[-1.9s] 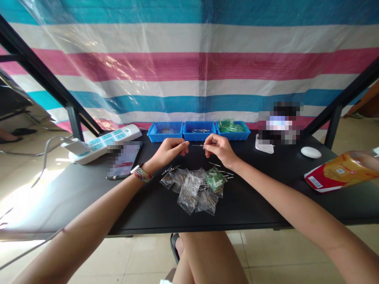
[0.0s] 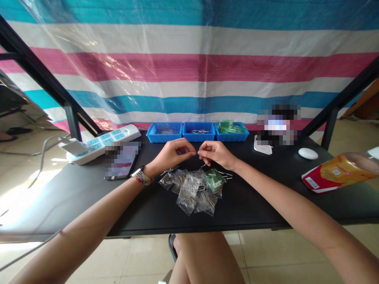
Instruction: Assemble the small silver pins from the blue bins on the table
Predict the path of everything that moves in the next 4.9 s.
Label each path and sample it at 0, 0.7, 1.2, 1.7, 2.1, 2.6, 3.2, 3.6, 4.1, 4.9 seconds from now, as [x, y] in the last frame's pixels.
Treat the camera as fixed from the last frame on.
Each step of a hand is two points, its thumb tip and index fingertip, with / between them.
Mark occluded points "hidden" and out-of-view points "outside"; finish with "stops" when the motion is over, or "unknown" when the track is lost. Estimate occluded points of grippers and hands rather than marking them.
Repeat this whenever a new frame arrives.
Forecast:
small silver pin: hidden [204, 160] [204, 160] [204, 160] [202, 160] [196, 150] [196, 151] [199, 147] stops
left hand: [196, 153]/[194, 154] [195, 151]/[192, 150] [194, 147]/[188, 152] [198, 162]/[205, 159] [196, 160]/[196, 161] [195, 146]/[193, 147] [198, 146]/[193, 148] [198, 148]/[194, 147] [193, 143]/[190, 145] [194, 147]/[191, 147]
right hand: [197, 154]/[201, 153] [199, 145]/[202, 150] [198, 152]/[203, 150] [214, 138]/[211, 138] [205, 148]/[202, 148] [197, 155]/[197, 157] [196, 154]/[196, 155] [198, 148]/[201, 151] [200, 144]/[202, 148] [200, 144]/[201, 148]

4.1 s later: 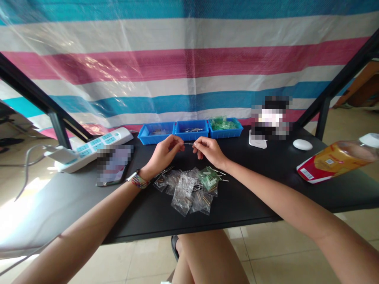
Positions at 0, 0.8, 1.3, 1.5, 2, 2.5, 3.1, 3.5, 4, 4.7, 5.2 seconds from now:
small silver pin: [189, 144] [188, 146] [189, 147] [193, 136] hidden hidden hidden hidden hidden hidden hidden
small clear bag of pins: hidden hidden hidden [194, 174] [194, 174] [192, 173] [192, 148] [189, 148] [183, 139] hidden hidden
small green bag of pins: [209, 179] [209, 179] [209, 179] [209, 179] [209, 179] [209, 179] [209, 179] [209, 179] [209, 179] [207, 173] [196, 152]
left hand: [184, 143]/[182, 145] [186, 147]/[183, 147] [185, 145]/[182, 153] [182, 143]/[182, 149] [182, 145]/[182, 150] [184, 147]/[183, 152] [189, 152]/[190, 150] [187, 148]/[187, 136] [181, 141]/[180, 142] [161, 134]/[160, 128] [187, 153]/[192, 146]
right hand: [192, 143]/[195, 148] [191, 143]/[194, 147] [190, 148]/[195, 147] [198, 137]/[200, 137] [192, 167]/[192, 165] [192, 174]/[194, 173] [192, 143]/[195, 146] [190, 148]/[191, 139] [193, 147]/[190, 145] [210, 176]/[210, 166] [195, 147]/[195, 142]

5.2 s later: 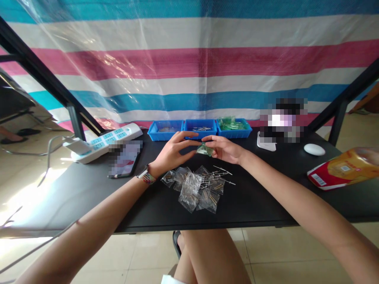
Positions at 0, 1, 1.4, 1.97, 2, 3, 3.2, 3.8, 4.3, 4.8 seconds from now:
small green bag of pins: [205, 150] [200, 147] [197, 140] [233, 123] stops
small silver pin: [220, 168] [220, 168] [220, 168] [220, 168] [220, 168] [218, 165] [213, 156] [195, 146] stops
left hand: [196, 150]/[202, 144] [194, 149]/[202, 143] [194, 144]/[192, 148] [194, 143]/[191, 152] [194, 144]/[191, 152] [194, 146]/[192, 155] [194, 146]/[193, 152] [192, 147]/[191, 149] [194, 148]/[191, 150] [193, 144]/[191, 152]
right hand: [205, 145]/[203, 141] [202, 142]/[201, 149] [201, 143]/[202, 139] [236, 122]/[233, 122] [238, 122]/[234, 122] [224, 168]/[224, 169] [218, 160]/[219, 160] [194, 152]/[199, 147] [196, 145]/[200, 147] [197, 148]/[202, 146]

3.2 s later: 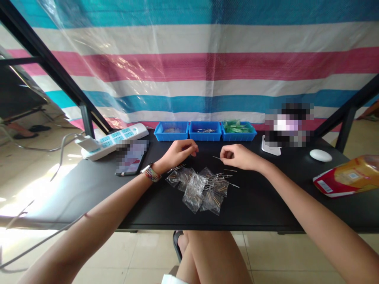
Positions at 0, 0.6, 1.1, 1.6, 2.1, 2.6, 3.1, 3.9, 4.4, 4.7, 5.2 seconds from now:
small silver pin: [218, 158] [200, 148] [201, 147] [200, 147] [209, 136] hidden hidden hidden hidden hidden hidden
small clear bag of pins: hidden hidden hidden hidden [201, 177] [199, 171] [202, 148] [201, 144] [200, 142] [200, 141] [209, 149]
left hand: [199, 147]/[198, 153] [197, 148]/[195, 150] [198, 149]/[195, 151] [199, 145]/[195, 153] [196, 142]/[196, 152] [196, 143]/[195, 153] [201, 151]/[202, 148] [199, 146]/[197, 144] [199, 144]/[193, 148] stops
right hand: [222, 162]/[223, 162] [199, 153]/[204, 148] [201, 146]/[204, 149] [201, 150]/[206, 148] [204, 144]/[204, 144] [196, 171]/[202, 169] [203, 141]/[206, 144] [205, 140]/[202, 139] [201, 146]/[203, 147] [201, 143]/[210, 142] [215, 135]/[214, 136]

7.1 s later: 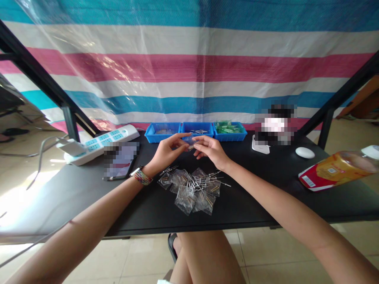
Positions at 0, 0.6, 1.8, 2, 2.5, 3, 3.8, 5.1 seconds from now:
small clear bag of pins: [189, 142] [193, 146] [196, 130] [196, 130] [196, 130] [196, 130] hidden hidden
small clear bag of pins: [199, 174] [199, 174] [198, 176] [198, 174] [198, 152] [194, 147] [193, 144] hidden
left hand: [190, 146]/[191, 135] [190, 147]/[191, 148] [185, 148]/[187, 144] [185, 147]/[187, 144] [189, 154]/[197, 146] [192, 149]/[190, 152] [191, 146]/[189, 148] [193, 154]/[193, 152]
right hand: [194, 146]/[193, 141] [193, 143]/[195, 146] [198, 174]/[203, 171] [199, 172]/[200, 171] [200, 147]/[205, 148] [197, 147]/[197, 146] [194, 152]/[196, 148] [194, 153]/[198, 154]

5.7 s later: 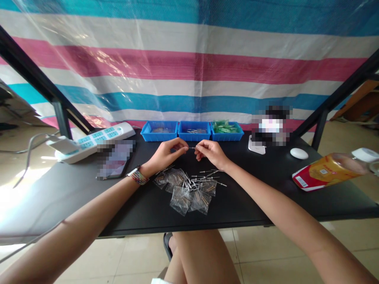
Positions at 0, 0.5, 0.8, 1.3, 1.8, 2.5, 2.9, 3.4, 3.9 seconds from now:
small clear bag of pins: hidden hidden hidden hidden hidden hidden [192, 136] [187, 144] [188, 147]
small clear bag of pins: hidden hidden hidden hidden hidden hidden [194, 139] [189, 147] [190, 149]
left hand: [189, 149]/[188, 150] [188, 147]/[185, 153] [188, 146]/[187, 154] [189, 150]/[189, 156] [188, 152]/[188, 158] [187, 151]/[187, 156] [186, 149]/[189, 137] [187, 146]/[186, 139] [185, 149]/[187, 144]
right hand: [195, 146]/[196, 150] [193, 151]/[198, 149] [196, 146]/[200, 146] [201, 142]/[200, 141] [203, 129]/[202, 132] [200, 123]/[201, 120] [192, 134]/[193, 130] [190, 145]/[188, 139] [192, 146]/[187, 141]

